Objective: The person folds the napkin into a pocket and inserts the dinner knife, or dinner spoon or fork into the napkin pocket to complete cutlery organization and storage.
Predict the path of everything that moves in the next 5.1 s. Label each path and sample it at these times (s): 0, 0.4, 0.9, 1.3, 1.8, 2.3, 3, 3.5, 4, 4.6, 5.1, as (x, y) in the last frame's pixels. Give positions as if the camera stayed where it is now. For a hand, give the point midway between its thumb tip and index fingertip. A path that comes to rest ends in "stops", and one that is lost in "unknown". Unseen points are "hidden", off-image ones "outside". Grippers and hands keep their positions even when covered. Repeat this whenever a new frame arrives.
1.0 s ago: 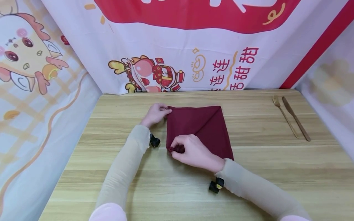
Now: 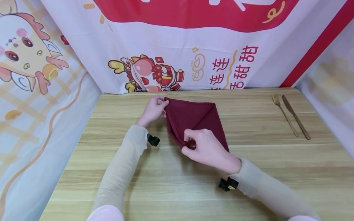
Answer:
burgundy cloth napkin: (195, 123) (191, 119) (174, 118) (160, 118) (141, 128) (170, 136) (188, 134) (190, 133) (196, 133) stops
left hand: (165, 101) (163, 95) (152, 87) (140, 86) (125, 70) (163, 86) (185, 96) (193, 102) (198, 99) (185, 100) (166, 106)
right hand: (184, 145) (184, 144) (175, 144) (158, 148) (157, 141) (191, 148) (214, 149) (211, 135) (219, 149) (230, 129) (217, 109)

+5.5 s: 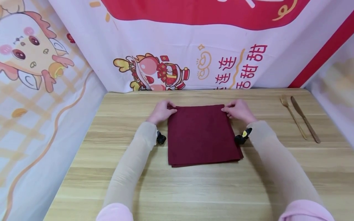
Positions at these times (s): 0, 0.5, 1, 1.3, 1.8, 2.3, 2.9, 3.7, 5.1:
left hand: (173, 108) (173, 108) (178, 133) (179, 156) (179, 164) (179, 141) (174, 104) (172, 109) (165, 118)
right hand: (220, 109) (222, 108) (226, 125) (230, 141) (236, 146) (236, 148) (236, 153) (236, 156) (240, 138)

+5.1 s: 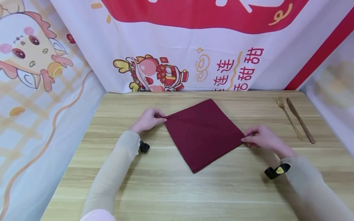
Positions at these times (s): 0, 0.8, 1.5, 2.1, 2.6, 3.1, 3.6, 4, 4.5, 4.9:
left hand: (164, 118) (162, 133) (168, 151) (169, 151) (178, 149) (176, 155) (175, 154) (175, 148) (174, 142) (173, 139)
right hand: (238, 138) (235, 120) (228, 110) (222, 105) (221, 115) (224, 137) (224, 146) (223, 146) (220, 149) (223, 149)

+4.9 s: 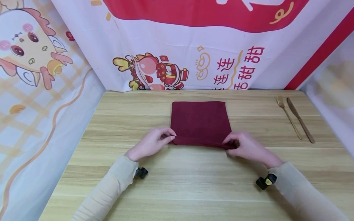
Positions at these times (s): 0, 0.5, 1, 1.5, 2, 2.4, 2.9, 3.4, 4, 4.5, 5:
left hand: (173, 138) (170, 137) (169, 131) (169, 124) (169, 122) (169, 122) (168, 129) (167, 128) (167, 126) (171, 133) (170, 128)
right hand: (222, 148) (224, 148) (226, 140) (224, 131) (219, 126) (219, 126) (224, 135) (227, 135) (224, 128) (223, 133) (223, 131)

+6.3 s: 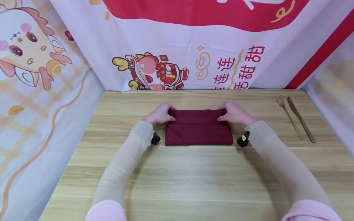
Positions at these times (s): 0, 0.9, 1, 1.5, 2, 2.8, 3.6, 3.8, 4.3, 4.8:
burgundy cloth napkin: (199, 128) (198, 133) stops
left hand: (173, 115) (173, 127) (173, 134) (174, 140) (173, 142) (163, 134) (164, 134) (163, 133) (170, 136) (169, 137)
right hand: (214, 115) (217, 128) (216, 133) (216, 142) (219, 143) (185, 135) (173, 137) (175, 132) (179, 126) (179, 126)

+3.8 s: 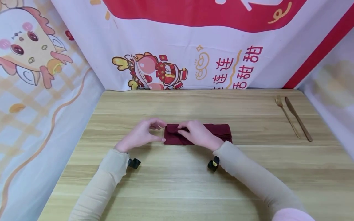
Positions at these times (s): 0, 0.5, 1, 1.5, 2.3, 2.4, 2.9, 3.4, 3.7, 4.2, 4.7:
left hand: (163, 133) (170, 135) (169, 137) (167, 138) (166, 137) (167, 137) (171, 132) (182, 132) (193, 138) stops
right hand: (175, 131) (179, 125) (179, 125) (176, 133) (173, 135) (173, 135) (186, 129) (212, 129) (220, 136) (219, 140) (220, 141)

